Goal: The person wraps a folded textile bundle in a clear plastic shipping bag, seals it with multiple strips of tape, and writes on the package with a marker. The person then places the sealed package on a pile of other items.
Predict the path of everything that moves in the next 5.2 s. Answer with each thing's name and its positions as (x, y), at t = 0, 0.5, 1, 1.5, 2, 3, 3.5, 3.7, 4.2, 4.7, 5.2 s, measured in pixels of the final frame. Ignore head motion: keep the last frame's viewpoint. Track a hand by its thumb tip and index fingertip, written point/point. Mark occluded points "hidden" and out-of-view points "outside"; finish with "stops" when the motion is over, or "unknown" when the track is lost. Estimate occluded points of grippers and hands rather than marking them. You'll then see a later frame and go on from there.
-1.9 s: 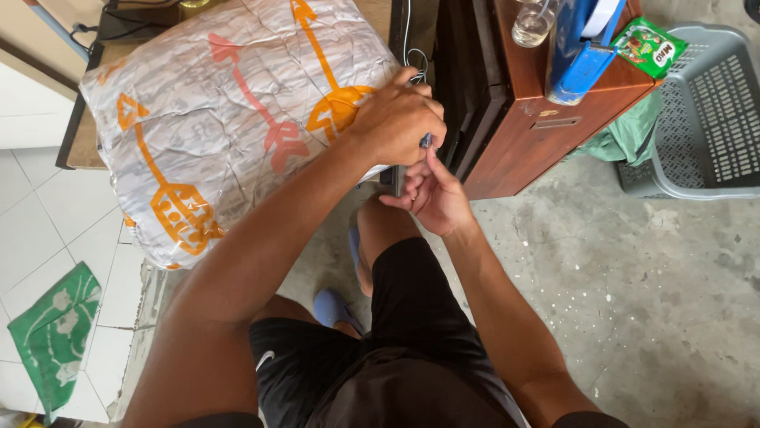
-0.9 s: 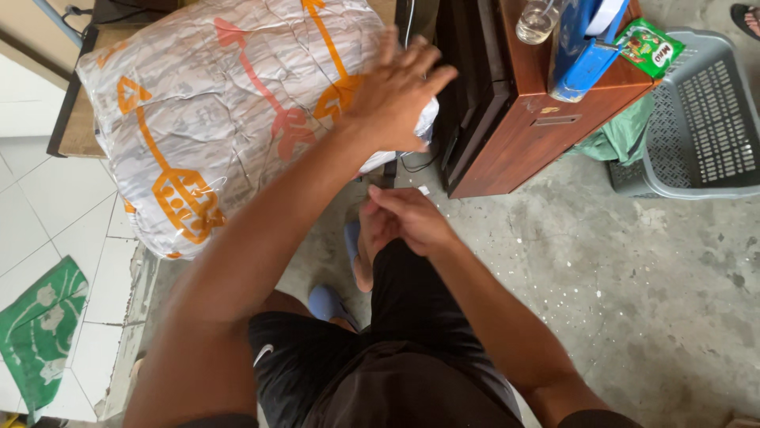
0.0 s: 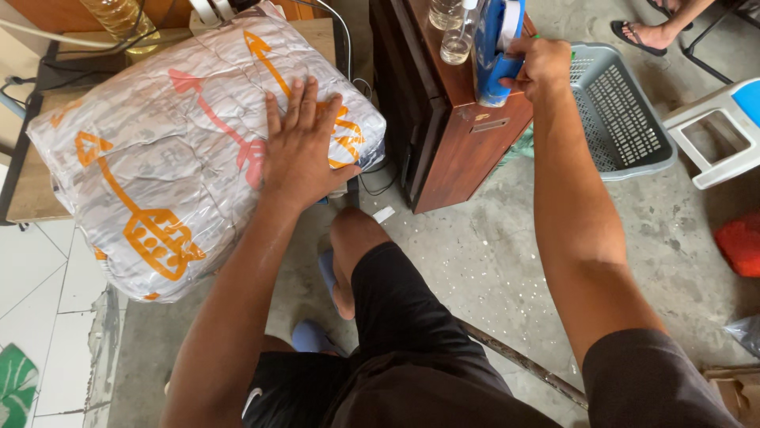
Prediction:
plastic-wrapped textile bundle with arrow print: (202, 149) (198, 158) (219, 164) (219, 164) (219, 164) (222, 143) (203, 153) (195, 146) (197, 164) (188, 167) (188, 167)
strip of clear tape: hidden (497, 81) (410, 178) (383, 169) (374, 154) hidden hidden hidden hidden hidden hidden
left hand: (355, 171)/(335, 94) (353, 170)/(334, 97) (385, 208)/(376, 191) (385, 176)/(378, 174) (370, 160)/(364, 154) (242, 286)/(215, 273) (40, 201)/outside (46, 107)/outside (210, 113)/(144, 67) (332, 234)/(317, 192) (343, 320)/(346, 354)
right hand: (515, 35)/(513, 44) (504, 74)/(496, 80) (419, 165)/(414, 173) (396, 177)/(389, 173) (378, 151)/(387, 90) (347, 123)/(349, 87) (317, 323)/(304, 250) (330, 246)/(320, 201) outside (449, 75)/(439, 63) (259, 281)/(273, 290)

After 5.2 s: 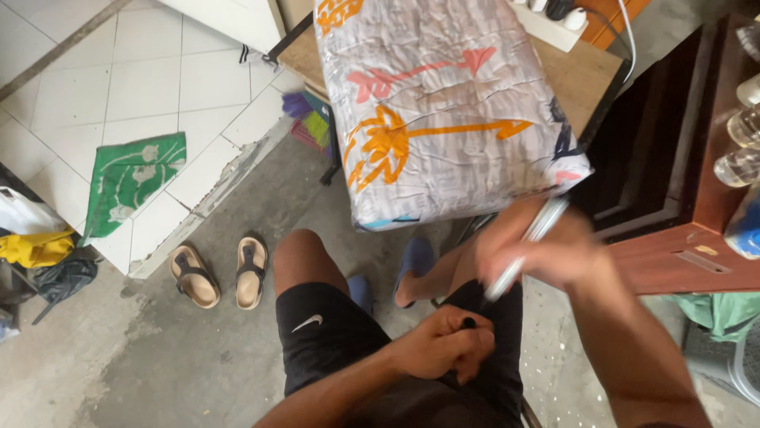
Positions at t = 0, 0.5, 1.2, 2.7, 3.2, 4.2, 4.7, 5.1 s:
white permanent marker: (525, 247) (473, 100) (503, 93) (578, 143) (520, 261) (558, 345) hidden hidden
black marker cap: (468, 323) (383, 279) (387, 271) (431, 260) (474, 285) hidden hidden hidden
left hand: (488, 335)/(467, 363) (397, 275)/(405, 300) (402, 266)/(413, 288) (446, 266)/(459, 267) (491, 295)/(495, 296) (516, 345)/(511, 324) (292, 224)/(285, 212) (332, 217)/(326, 191)
right hand: (501, 265)/(492, 276) (440, 113)/(446, 109) (457, 107)/(465, 105) (515, 163)/(520, 160) (484, 276)/(496, 272) (577, 354)/(584, 342) unknown

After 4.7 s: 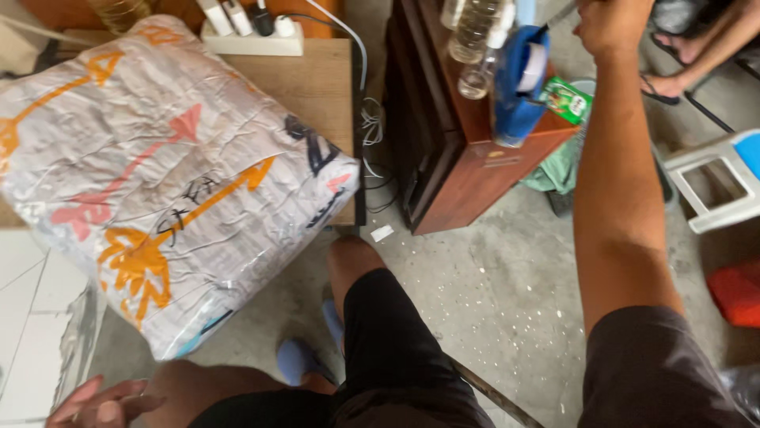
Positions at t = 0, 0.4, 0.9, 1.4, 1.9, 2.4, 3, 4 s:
plastic-wrapped textile bundle with arrow print: (166, 184) (166, 184) (175, 165) (170, 189) (142, 65) (80, 113) (477, 163) outside
left hand: (116, 393)/(101, 385) (132, 373)/(114, 345) (76, 222)/(82, 217) (91, 259)/(121, 254) (2, 268)/outside outside (348, 125)/(370, 106) outside

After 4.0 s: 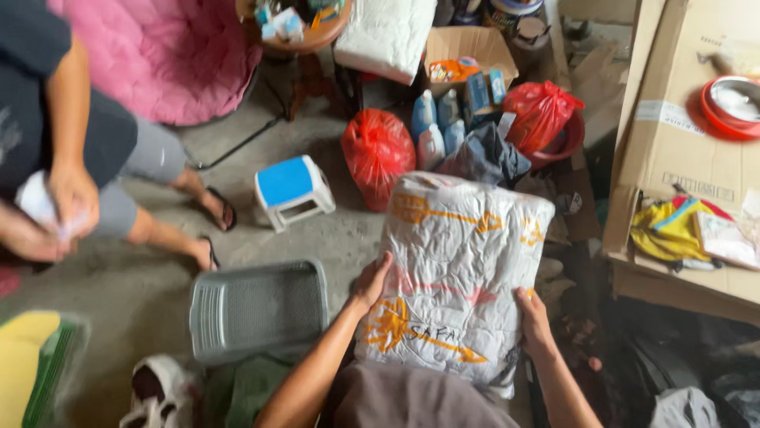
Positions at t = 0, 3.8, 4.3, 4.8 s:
plastic-wrapped textile bundle with arrow print: (457, 279) (392, 41) (390, 29) (390, 29)
left hand: (387, 258)/(393, 265) (347, 29)/(352, 39) (345, 43)/(338, 61) (366, 103)/(359, 120)

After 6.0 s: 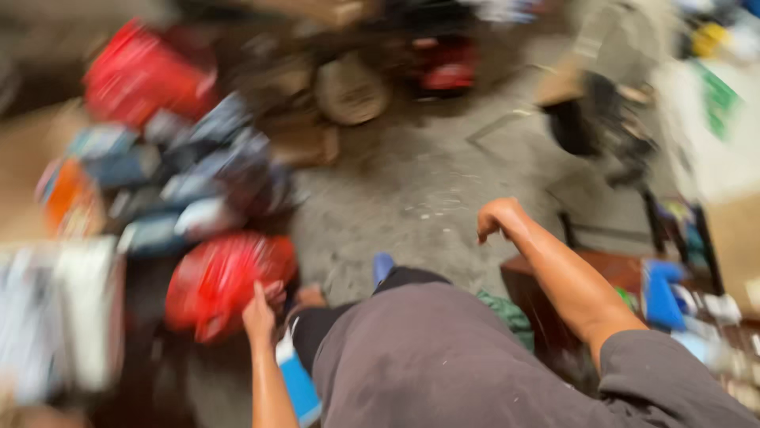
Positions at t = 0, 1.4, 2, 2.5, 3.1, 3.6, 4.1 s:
wicker-back chair with black round seat: (588, 107) (588, 107) (585, 97) (648, 105) (717, 154) outside (758, 112)
left hand: (259, 282)/(280, 281) (583, 58)/(564, 60) (638, 29)/(619, 21) (728, 47)/(700, 37) outside outside outside
right hand: (473, 239)/(488, 230) (604, 157)/(582, 173) (611, 121)/(604, 119) (632, 132)/(629, 127) (687, 164)/(687, 157) (695, 152)/(666, 151) unknown

